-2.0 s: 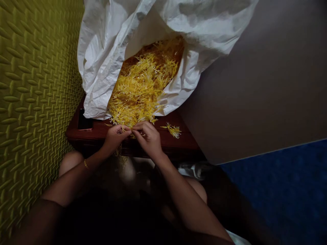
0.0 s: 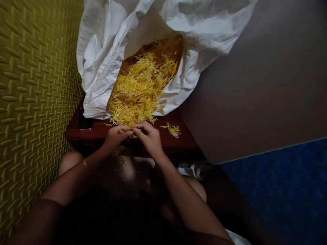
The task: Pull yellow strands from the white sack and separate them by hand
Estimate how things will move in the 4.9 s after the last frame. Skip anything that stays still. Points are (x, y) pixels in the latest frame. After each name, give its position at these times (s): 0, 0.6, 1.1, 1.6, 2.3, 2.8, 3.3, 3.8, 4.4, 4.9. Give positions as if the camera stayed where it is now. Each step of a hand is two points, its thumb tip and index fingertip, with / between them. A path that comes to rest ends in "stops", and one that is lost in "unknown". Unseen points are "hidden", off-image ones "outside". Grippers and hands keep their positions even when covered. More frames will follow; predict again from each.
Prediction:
single yellow strand: hidden hidden hidden hidden hidden (136, 135) (170, 125) (172, 124) (175, 126) hidden
left hand: (134, 132)/(131, 133) (129, 132)/(131, 133) (134, 130)/(132, 133) (130, 131)/(130, 132) (130, 131)/(130, 132) (135, 131)/(132, 133) (129, 128)/(126, 131) (129, 129)/(128, 131) (131, 128)/(129, 131) (128, 130)/(127, 131)
right hand: (134, 129)/(132, 129) (130, 131)/(128, 131) (135, 127)/(135, 128) (132, 129)/(130, 129) (132, 129)/(131, 129) (135, 129)/(135, 128) (174, 121)/(170, 119) (178, 123)/(175, 119) (135, 127)/(134, 126) (129, 130)/(128, 127)

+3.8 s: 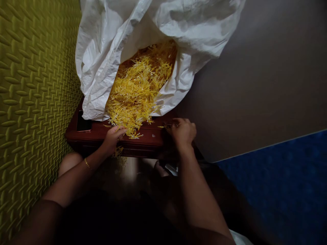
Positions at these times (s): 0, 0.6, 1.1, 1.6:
right hand: (175, 123)/(172, 119) (134, 128)/(132, 127) (128, 130)/(126, 128) (129, 129)/(129, 130)

